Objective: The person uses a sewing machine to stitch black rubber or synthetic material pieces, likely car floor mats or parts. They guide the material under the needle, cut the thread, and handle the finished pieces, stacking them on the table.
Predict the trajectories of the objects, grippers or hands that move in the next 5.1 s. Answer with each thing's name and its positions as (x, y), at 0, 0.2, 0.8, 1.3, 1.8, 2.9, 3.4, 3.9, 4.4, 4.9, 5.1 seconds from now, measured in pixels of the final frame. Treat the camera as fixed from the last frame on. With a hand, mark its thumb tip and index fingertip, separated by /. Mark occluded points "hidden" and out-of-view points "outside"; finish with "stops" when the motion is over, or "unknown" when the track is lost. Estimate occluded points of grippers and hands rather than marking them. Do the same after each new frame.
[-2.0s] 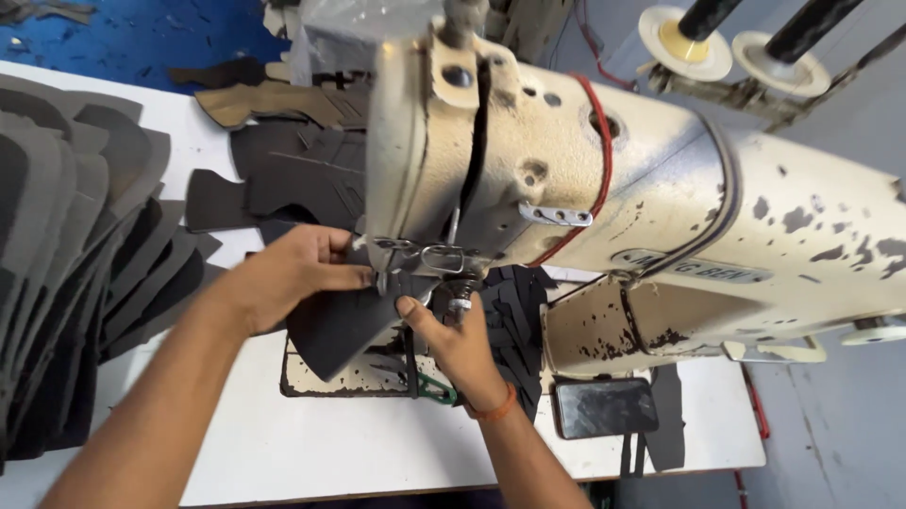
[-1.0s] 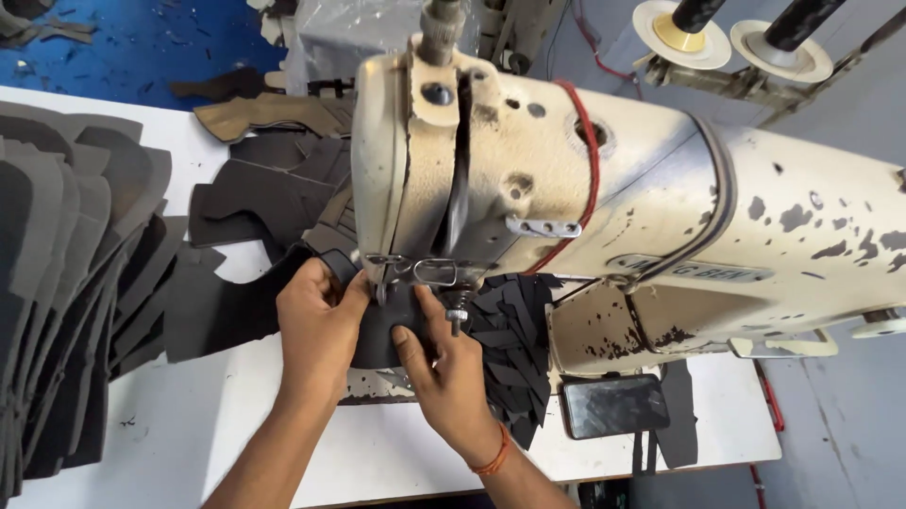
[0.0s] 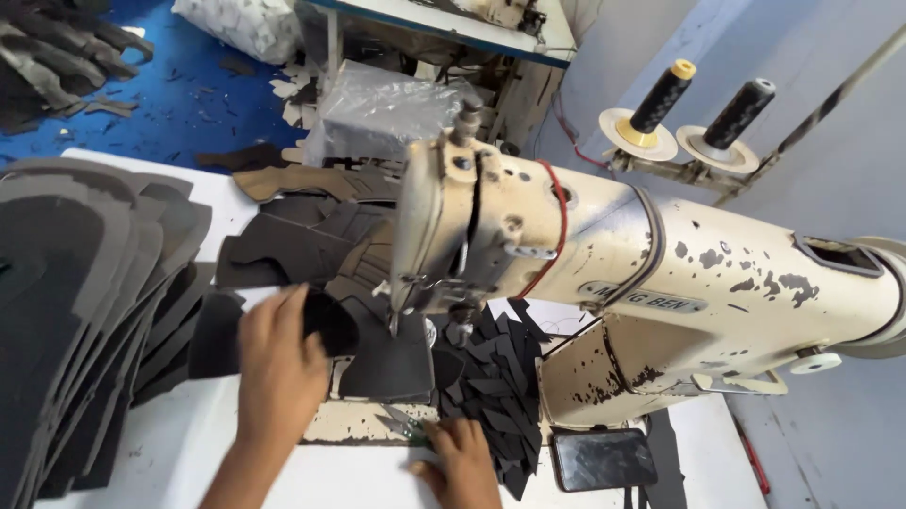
black shoe upper panel: (361, 325) (361, 331) (325, 353) (325, 353) (349, 287) (339, 295) stops
black shoe upper panel: (283, 247) (280, 263) (310, 473) (326, 409) (241, 249) (245, 241) stops
green thread snips: (413, 431) (380, 446) (273, 445) (249, 486) (423, 452) (430, 455) stops
sewing machine handwheel: (885, 297) (885, 297) (885, 297) (885, 297) (885, 297) (864, 304) (859, 303) (867, 296) (877, 299) stops
left hand: (319, 330)/(312, 291) (317, 318)/(323, 303) (296, 448)/(301, 434) (300, 454)/(302, 439) (301, 313)/(308, 286) (394, 314)/(397, 313) (393, 304)/(394, 306) (390, 317)/(377, 301) (454, 434)/(442, 448) (387, 458)/(404, 391) (384, 418)/(387, 400)
right hand: (410, 458)/(426, 416) (391, 461)/(396, 429) (300, 436)/(305, 455) (275, 479)/(289, 488) (426, 450)/(431, 434) (856, 213)/(844, 227) (861, 218)/(857, 226) (890, 233)/(867, 228) outside/(891, 230) stops

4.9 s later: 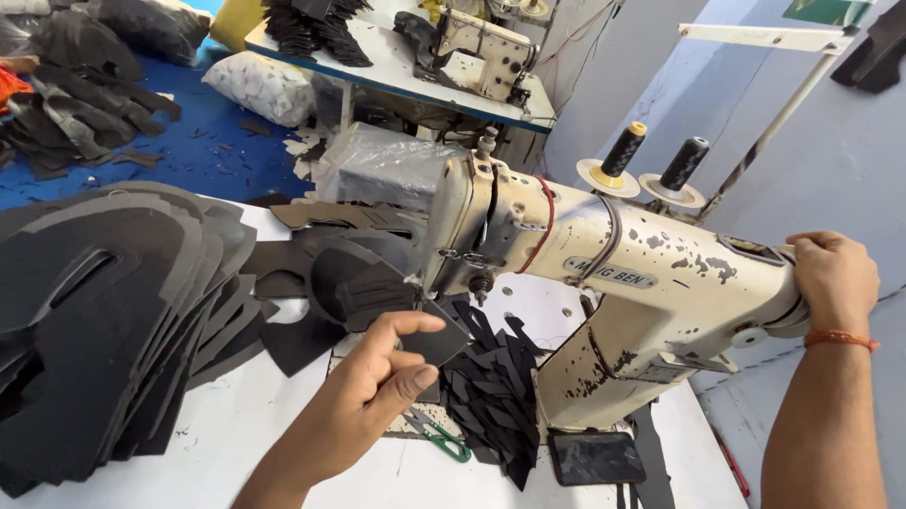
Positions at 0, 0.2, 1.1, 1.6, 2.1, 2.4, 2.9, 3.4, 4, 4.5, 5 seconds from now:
left hand: (431, 368)/(438, 331) (425, 347)/(424, 343) (446, 276)/(450, 288) (473, 296)/(471, 301) (429, 298)/(423, 308) (378, 312)/(378, 313) (513, 308)/(504, 326) (409, 416)/(397, 407) (353, 417)/(345, 415) (396, 385)/(387, 394) (383, 322)/(392, 321)
right hand: (806, 247)/(796, 241) (811, 246)/(799, 243) (814, 244)/(800, 243) (817, 247)/(805, 243) (530, 262)/(526, 249) (464, 256)/(461, 241) (467, 246)/(471, 229) (408, 406)/(390, 385) (339, 431)/(326, 408) (403, 396)/(406, 399) (397, 336)/(402, 327)

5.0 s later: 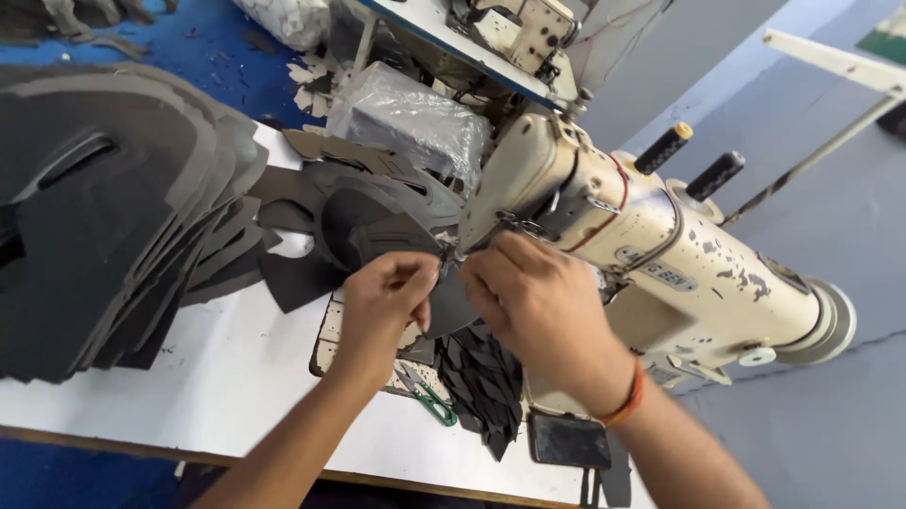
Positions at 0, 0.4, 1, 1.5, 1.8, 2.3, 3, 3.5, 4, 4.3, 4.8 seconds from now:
left hand: (436, 270)/(441, 271) (453, 252)/(454, 272) (452, 246)/(441, 265) (449, 247)/(446, 264) (450, 247)/(444, 265) (451, 248)/(444, 266) (431, 243)/(426, 259) (441, 261)/(442, 258) (447, 247)/(448, 261) (385, 268)/(392, 272) (448, 257)/(445, 263)
right hand: (468, 285)/(474, 277) (461, 251)/(461, 249) (439, 244)/(442, 233) (445, 236)/(441, 228) (445, 235)/(442, 232) (445, 237)/(443, 232) (442, 255)/(447, 239) (440, 242)/(446, 233) (447, 242)/(451, 237) stops

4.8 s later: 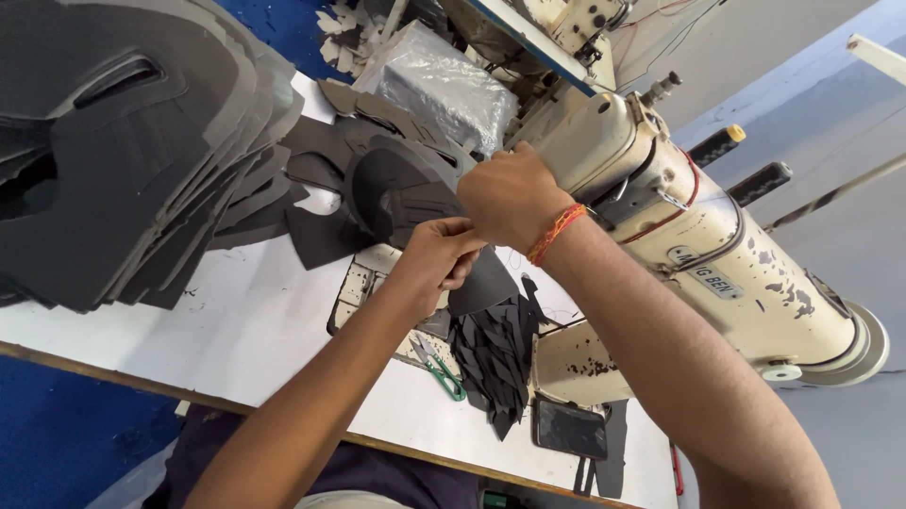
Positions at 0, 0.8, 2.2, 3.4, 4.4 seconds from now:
green thread snips: (440, 369) (440, 369) (458, 360) (485, 373) (465, 424)
left hand: (489, 235)/(485, 242) (405, 261)/(405, 273) (457, 340)/(458, 328) (463, 437)/(460, 433) (452, 357)/(459, 344)
right hand: (494, 224)/(497, 218) (448, 313)/(425, 297) (472, 368)/(458, 362) (474, 459)/(472, 458) (449, 438)/(427, 436)

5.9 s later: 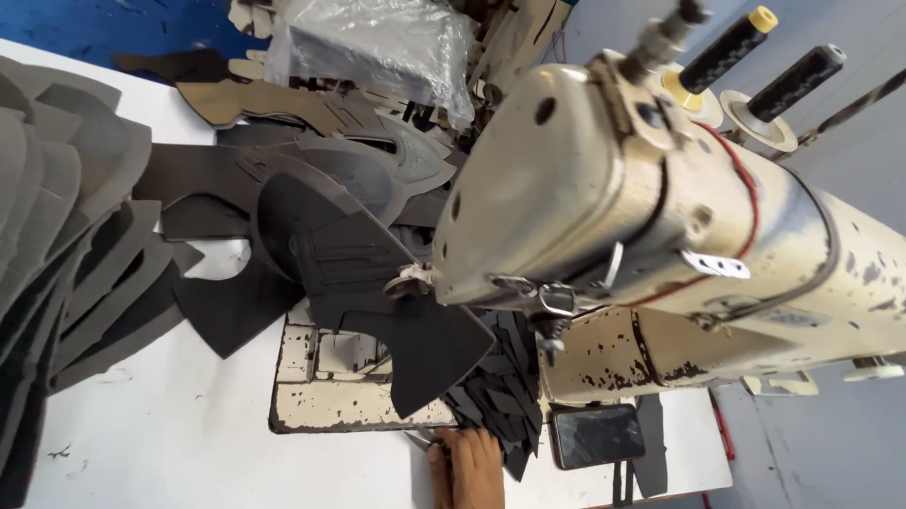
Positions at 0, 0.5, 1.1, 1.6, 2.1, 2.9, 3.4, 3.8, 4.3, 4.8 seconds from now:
green thread snips: (428, 444) (421, 439) (437, 441) hidden hidden hidden hidden (437, 451) (438, 463) (438, 463)
right hand: (439, 445)/(442, 433) (433, 443)/(440, 432) (438, 448)/(450, 436) (436, 444)/(447, 430) (434, 444)/(445, 425) (437, 446)/(444, 430) (436, 442)/(445, 428) (462, 438)/(469, 419) (435, 327)/(444, 304) (491, 306)/(485, 302)

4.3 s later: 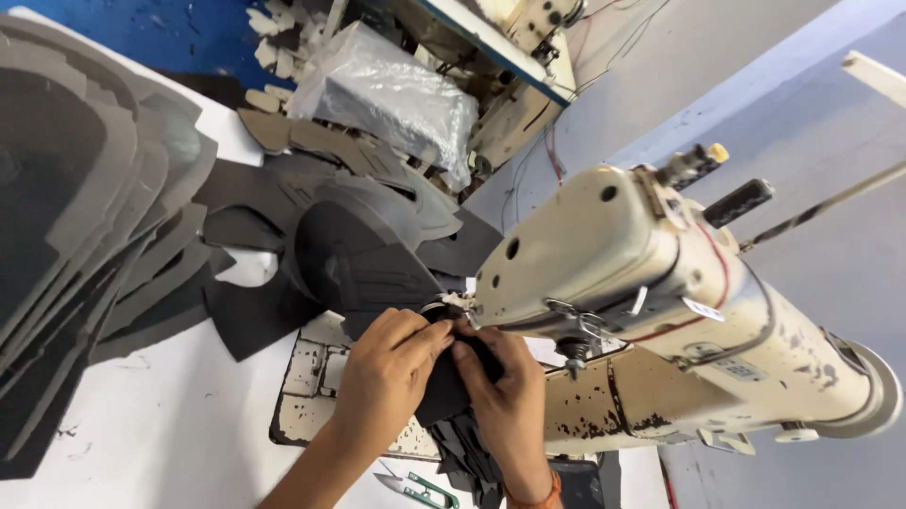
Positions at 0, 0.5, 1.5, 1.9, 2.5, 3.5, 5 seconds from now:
black shoe upper panel: (385, 286) (386, 285) (405, 299) (390, 295) (393, 325) (386, 301) (389, 405)
left hand: (443, 343)/(446, 324) (453, 363)/(449, 328) (462, 385)/(455, 334) (407, 324)/(405, 341) (434, 355)/(426, 347) (432, 323)/(423, 312) (441, 353)/(421, 329)
right hand: (458, 350)/(468, 331) (504, 338)/(497, 335) (523, 404)/(530, 374) (518, 420)/(519, 433) (512, 420)/(504, 437) (546, 377)/(534, 397) (829, 396)/(821, 380)

